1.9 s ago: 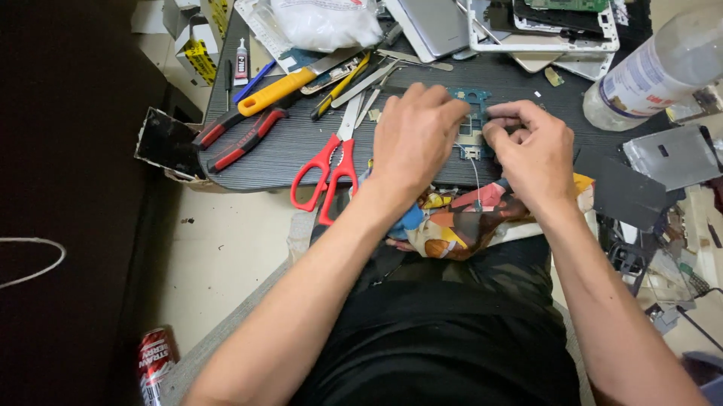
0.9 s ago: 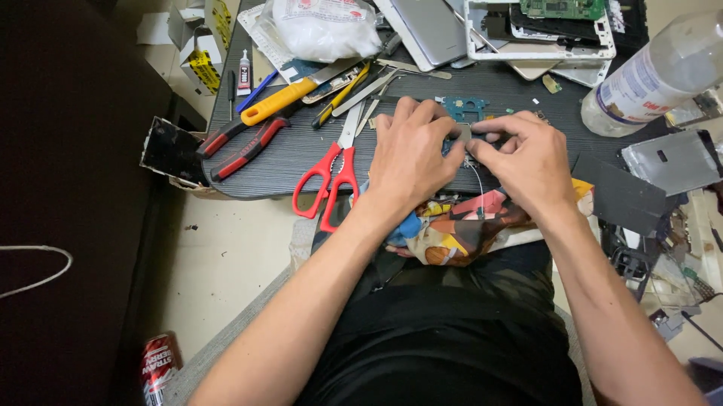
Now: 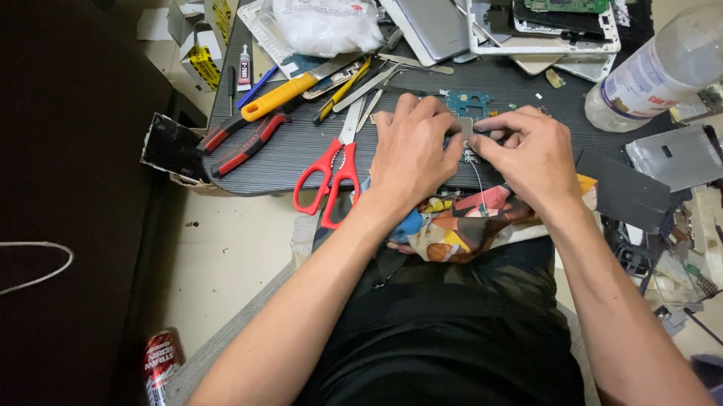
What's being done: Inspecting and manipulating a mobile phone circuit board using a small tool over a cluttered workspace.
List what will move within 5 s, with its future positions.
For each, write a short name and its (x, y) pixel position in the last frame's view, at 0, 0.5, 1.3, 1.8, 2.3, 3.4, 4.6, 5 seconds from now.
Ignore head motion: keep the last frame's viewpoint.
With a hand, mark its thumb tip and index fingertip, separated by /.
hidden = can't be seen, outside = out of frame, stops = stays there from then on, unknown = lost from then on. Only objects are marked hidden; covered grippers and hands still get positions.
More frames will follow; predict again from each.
left hand: (456, 134)/(453, 132) (453, 133)/(456, 131) (457, 134)/(456, 128) (459, 136)/(456, 138) (466, 143)/(457, 138) (465, 149)/(463, 133) (455, 112)/(446, 108) (455, 116)/(448, 112)
right hand: (480, 142)/(480, 127) (480, 143)/(480, 127) (478, 141)/(479, 121) (479, 137)/(472, 126) (484, 114)/(487, 104) (476, 101)/(484, 90) (485, 109)/(487, 104) (481, 111)/(484, 106)

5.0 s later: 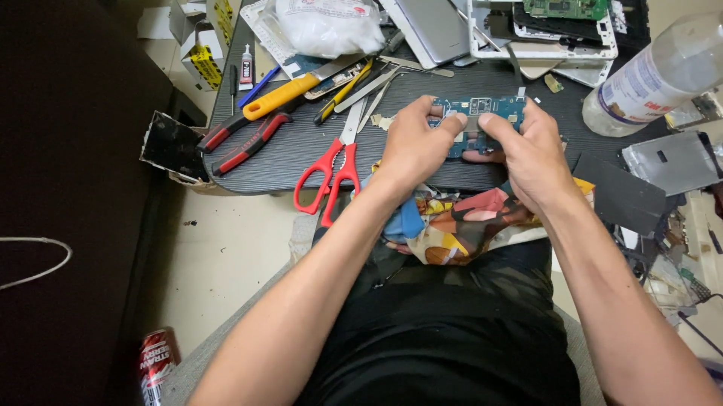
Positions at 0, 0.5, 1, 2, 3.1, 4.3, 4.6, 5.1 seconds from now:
left hand: (455, 118)/(448, 115) (455, 117)/(449, 114) (461, 118)/(447, 116) (453, 127)/(442, 112) (467, 127)/(466, 110) (368, 105)/(360, 99) (354, 132)/(337, 119) (353, 96)/(349, 89)
right hand: (481, 113)/(484, 109) (486, 113)/(483, 108) (479, 115)/(480, 112) (474, 119)/(476, 111) (484, 119)/(492, 101) (476, 123)/(482, 84) (472, 120)/(474, 87) (472, 122)/(477, 97)

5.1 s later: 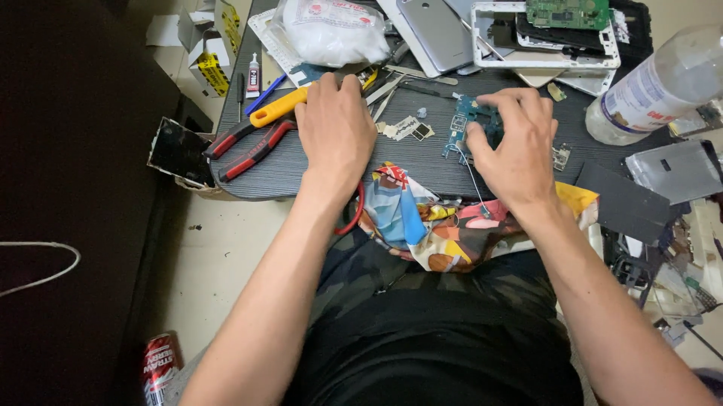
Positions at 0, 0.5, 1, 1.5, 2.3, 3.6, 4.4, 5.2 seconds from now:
blue phone circuit board: (470, 126) (470, 126) (468, 125) (472, 131) (480, 138) (470, 130) stops
yellow-handled knife: (303, 95) (318, 101) (396, 60) (459, 75) (480, 43) (410, 84) (397, 86) (397, 85)
left hand: (357, 103)/(353, 96) (319, 94)/(321, 85) (398, 61)/(395, 69) (463, 95)/(456, 91) (475, 75)/(464, 72) (446, 94)/(440, 95) (437, 95)/(430, 101) (439, 93)/(432, 98)
right hand: (474, 129)/(479, 104) (468, 142)/(474, 117) (469, 142)/(475, 127) (463, 143)/(469, 130) (469, 147)/(474, 134) (468, 138)/(470, 117) (476, 135)/(476, 115) (481, 143)/(479, 126)

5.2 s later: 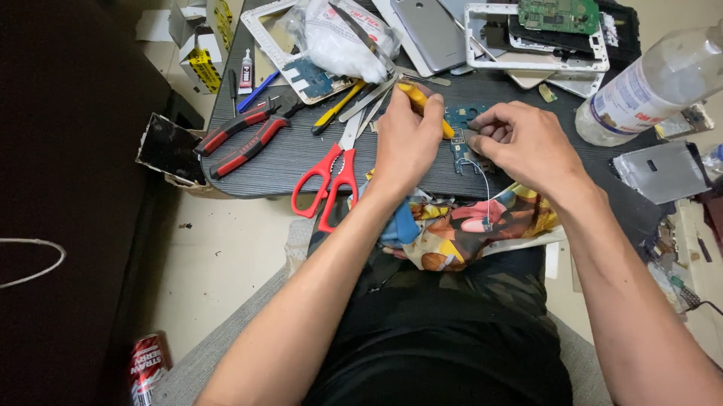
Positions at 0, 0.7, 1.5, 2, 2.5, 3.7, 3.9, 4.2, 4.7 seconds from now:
blue phone circuit board: (468, 136) (471, 137) (475, 138) (467, 120) (467, 121) stops
yellow-handled knife: (402, 85) (403, 81) (402, 81) (402, 79) (403, 79) (426, 62) (441, 107) (414, 124) (395, 119)
small metal shield plate: (470, 136) (472, 138) (476, 144) (467, 120) (466, 120) (465, 120) (465, 123) stops
left hand: (439, 94)/(431, 99) (435, 96)/(429, 100) (435, 94)/(425, 100) (438, 92)/(430, 94) (439, 92)/(431, 93) (449, 77)/(424, 81) (441, 97)/(441, 93) (404, 129)/(400, 126) (403, 122)/(397, 120)
right hand: (479, 144)/(476, 127) (484, 149)/(477, 129) (473, 176)/(482, 125) (458, 152)/(471, 121) (457, 153)/(474, 124) (458, 154)/(472, 126) (458, 152)/(469, 128) (468, 146)/(475, 128) (481, 148)/(474, 129)

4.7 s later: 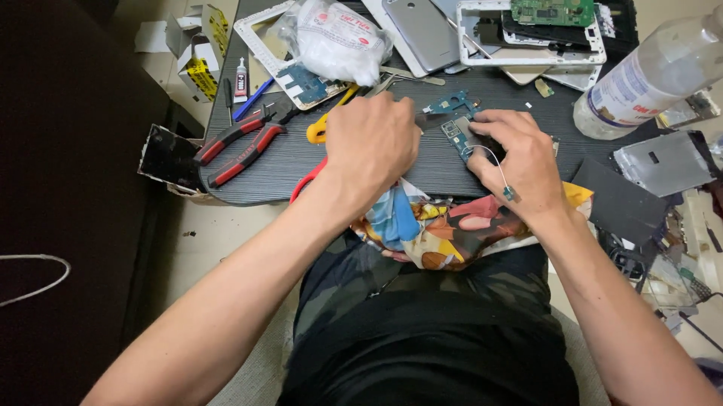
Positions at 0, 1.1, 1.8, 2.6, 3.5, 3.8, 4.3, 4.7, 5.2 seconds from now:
yellow-handled knife: (390, 122) (401, 128) (417, 134) (422, 131) (421, 130) (421, 131) (421, 132) (423, 134) (397, 79)
left hand: (398, 124)/(393, 123) (412, 114)/(412, 121) (418, 128)/(411, 133) (417, 127)/(415, 133) (416, 129)/(414, 133) (416, 127)/(414, 131) (416, 127)/(414, 131) (419, 131)/(414, 132) (403, 55)/(418, 60)
right hand: (477, 147)/(469, 129) (466, 146)/(465, 128) (483, 136)/(471, 120) (457, 127)/(472, 128) stops

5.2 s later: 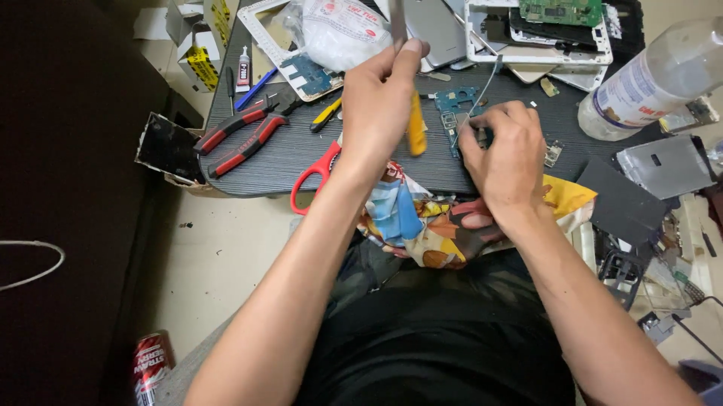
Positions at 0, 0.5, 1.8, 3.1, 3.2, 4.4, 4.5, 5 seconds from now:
blue phone circuit board: (459, 116) (467, 121) (469, 125) (467, 114) (467, 114) (473, 126) stops
yellow-handled knife: (407, 73) (449, 83) (445, 84) (460, 92) (458, 87) (443, 84) (438, 84) (443, 77)
left hand: (415, 48)/(429, 54) (460, 110)/(451, 75) (465, 105)/(450, 110) (445, 116)/(448, 104) (449, 110)/(451, 102) (470, 88)/(449, 94) (469, 86)/(453, 85) (471, 80)/(447, 103)
right hand: (466, 128)/(475, 126) (479, 134)/(476, 123) (479, 133)/(478, 121) (458, 125)/(474, 127) (457, 124)/(475, 126) (453, 139)/(457, 116) stops

